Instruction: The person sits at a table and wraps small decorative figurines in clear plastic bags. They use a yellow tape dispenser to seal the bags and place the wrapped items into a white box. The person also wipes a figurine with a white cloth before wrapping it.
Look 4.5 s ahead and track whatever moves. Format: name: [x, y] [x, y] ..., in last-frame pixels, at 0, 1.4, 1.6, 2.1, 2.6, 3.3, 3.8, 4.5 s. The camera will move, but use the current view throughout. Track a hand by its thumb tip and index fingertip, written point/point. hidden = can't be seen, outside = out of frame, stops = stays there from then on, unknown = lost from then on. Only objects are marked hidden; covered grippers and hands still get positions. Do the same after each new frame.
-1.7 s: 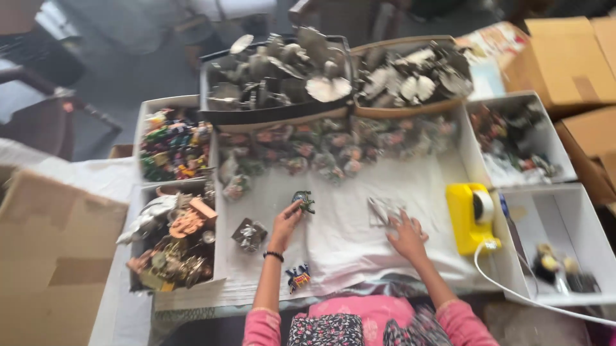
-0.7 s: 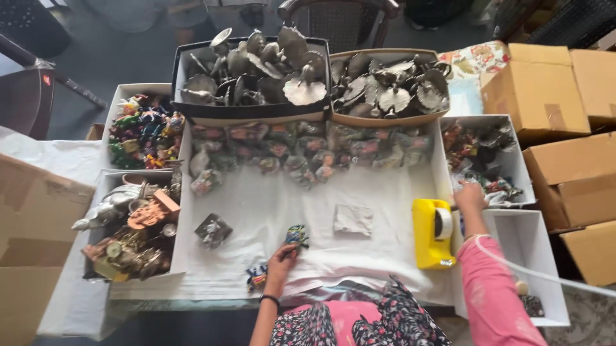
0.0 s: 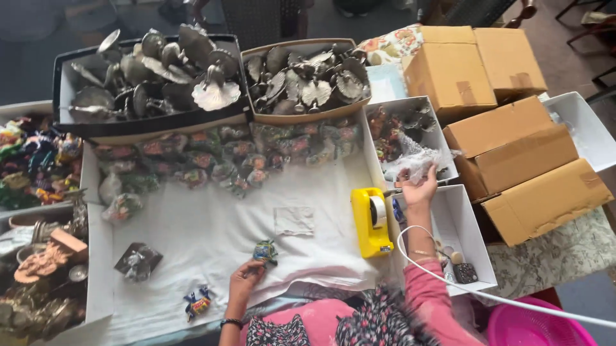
green painted elephant figurine: [266, 253] [283, 249] [283, 249] [283, 249] [283, 249] [283, 249] [283, 249] [277, 241]
clear bubble wrap sheet: [414, 161] [258, 217] [226, 215] [210, 235] [248, 243] [254, 240] [248, 240] [254, 226]
clear crumpled plastic wrap: [424, 163] [277, 220] [291, 219] [401, 164] [398, 158] [399, 164] stops
left hand: [259, 268]/[260, 261] [252, 226]/[257, 222] [217, 230]/[229, 221] [207, 247]/[211, 244] [252, 262]/[249, 255] [260, 263]/[257, 257] [258, 266]/[263, 258] [263, 242]/[256, 235]
right hand: [436, 164]/[427, 159] [290, 226]/[299, 209] [303, 227]/[306, 210] [423, 171]/[425, 171] [398, 170]/[403, 159] [398, 161]/[406, 148] [415, 149]/[411, 156] [276, 262]/[267, 234]

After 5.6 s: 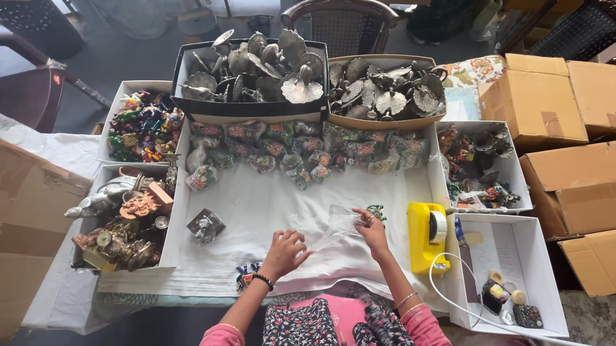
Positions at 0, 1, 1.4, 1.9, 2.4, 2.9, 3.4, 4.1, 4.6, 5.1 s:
green painted elephant figurine: [373, 214] [367, 216] [337, 218] [338, 223] [339, 224] [325, 216] [320, 223] [304, 228] [299, 228] [295, 230]
clear bubble wrap sheet: hidden [300, 230] [306, 217] [293, 215] [290, 212] [298, 216] [280, 225] stops
left hand: [309, 253]/[305, 249] [306, 236]/[305, 228] [316, 231]/[304, 214] [310, 228]/[306, 226] [316, 239]/[303, 217] [312, 220]/[310, 218] [277, 213]/[297, 214] [307, 237]/[295, 217] [292, 236]/[295, 216] [302, 257]/[303, 246]
right hand: [356, 228]/[354, 209] [359, 218]/[363, 203] [341, 225]/[336, 205] [346, 227]/[339, 215] [350, 223]/[340, 215] [333, 218]/[328, 209] [316, 223]/[319, 213] [317, 232]/[318, 218] [324, 233]/[317, 224] [326, 243]/[306, 242]

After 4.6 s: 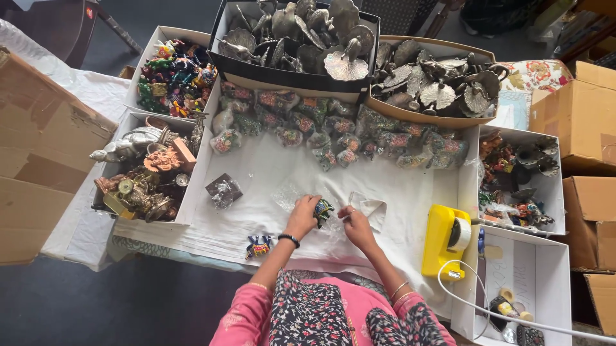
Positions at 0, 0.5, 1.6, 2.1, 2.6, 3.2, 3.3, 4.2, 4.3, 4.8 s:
clear bubble wrap sheet: [306, 205] [306, 202] [312, 203] [314, 198] [317, 200] [320, 199] [319, 200] [326, 204] stops
left hand: [313, 218]/[320, 198] [321, 240]/[323, 230] [321, 251]/[315, 225] [318, 226]/[310, 220] [310, 216]/[304, 207] [316, 221]/[318, 210] [316, 221]/[319, 209] [319, 214]/[326, 210] stops
right hand: [345, 220]/[340, 209] [347, 231]/[327, 226] [354, 230]/[344, 228] [337, 192]/[335, 183] [327, 216]/[324, 203] [330, 189]/[332, 189] [323, 199]/[335, 192] [343, 197]/[343, 193] [345, 199]/[338, 195] [329, 204]/[327, 194]

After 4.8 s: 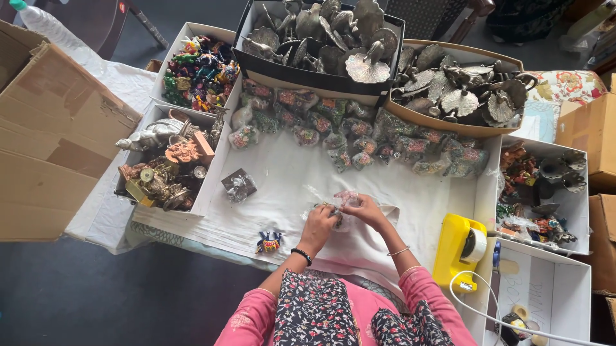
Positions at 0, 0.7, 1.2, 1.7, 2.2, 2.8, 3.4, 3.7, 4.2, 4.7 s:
green painted elephant figurine: [334, 215] [335, 217] [326, 218] [338, 223] [340, 224] [343, 226] [360, 219] [369, 220] [374, 229] [377, 228]
clear bubble wrap sheet: [338, 209] [337, 218] [324, 218] [339, 224] [340, 225] [342, 227] [360, 218] [368, 220] [374, 228] [381, 223]
left hand: [332, 222]/[338, 216] [328, 211]/[333, 205] [317, 240]/[320, 236] [326, 231]/[331, 234] [325, 225]/[342, 231] [329, 233]/[354, 229] [359, 234]/[366, 208] [368, 239]/[376, 211] [377, 249]/[383, 218] [377, 245]/[387, 220]
right hand: [341, 208]/[339, 199] [345, 226]/[346, 221] [346, 227]/[345, 231] [352, 240]/[351, 235] [476, 283]/[469, 276] [484, 287]/[504, 282] [473, 303]/[475, 302] [468, 300]/[475, 308] [416, 264]/[419, 258] [380, 231]/[394, 216]

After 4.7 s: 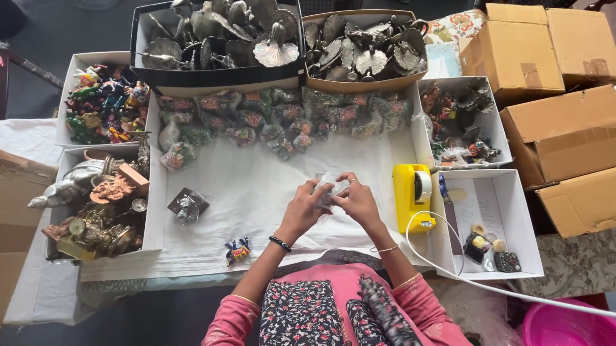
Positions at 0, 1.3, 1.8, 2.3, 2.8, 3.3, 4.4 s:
green painted elephant figurine: [325, 196] [319, 191] [307, 191] [305, 187] [306, 188] [306, 185] [309, 183]
clear bubble wrap sheet: [328, 190] [319, 184] [306, 184] [305, 183] [305, 182] [306, 180] [310, 178]
left hand: [331, 212]/[332, 185] [297, 180]/[282, 171] [311, 191]/[288, 173] [312, 198]/[287, 170] [310, 189]/[295, 172] [311, 200]/[300, 173] [314, 198]/[304, 170]
right hand: [330, 199]/[339, 181] [327, 197]/[329, 179] [333, 195]/[334, 188] [324, 211]/[316, 196] [319, 199]/[320, 190] [402, 193]/[404, 191] [426, 235]/[436, 236]

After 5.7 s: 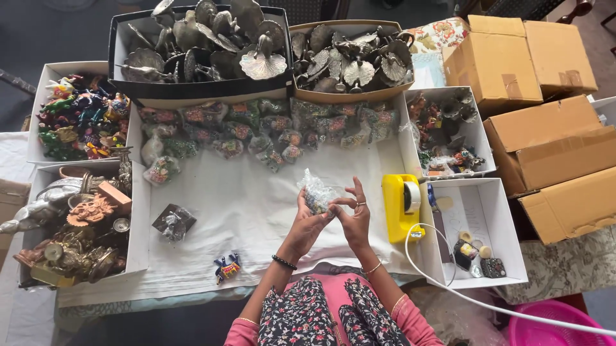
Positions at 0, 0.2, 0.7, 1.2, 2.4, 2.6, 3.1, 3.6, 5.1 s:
green painted elephant figurine: [317, 200] [320, 202] [323, 213] [322, 218] [318, 217] [320, 225] [317, 233] [318, 242] [294, 201]
clear bubble wrap sheet: [317, 194] [321, 195] [325, 209] [324, 216] [319, 213] [322, 222] [319, 230] [320, 239] [296, 200]
left hand: [326, 215]/[306, 185] [324, 220]/[309, 184] [332, 232]/[311, 187] [317, 231]/[316, 189] [326, 238]/[316, 199] [323, 250]/[322, 199] [320, 256]/[314, 202] [315, 264]/[328, 217] [301, 204]/[299, 195]
right hand: [329, 207]/[355, 178] [328, 210]/[361, 174] [342, 201]/[341, 181] [367, 190]/[358, 199] [339, 219]/[337, 214] [335, 226]/[335, 215] [329, 233]/[332, 219] [333, 243]/[317, 225] [400, 212]/[404, 207]

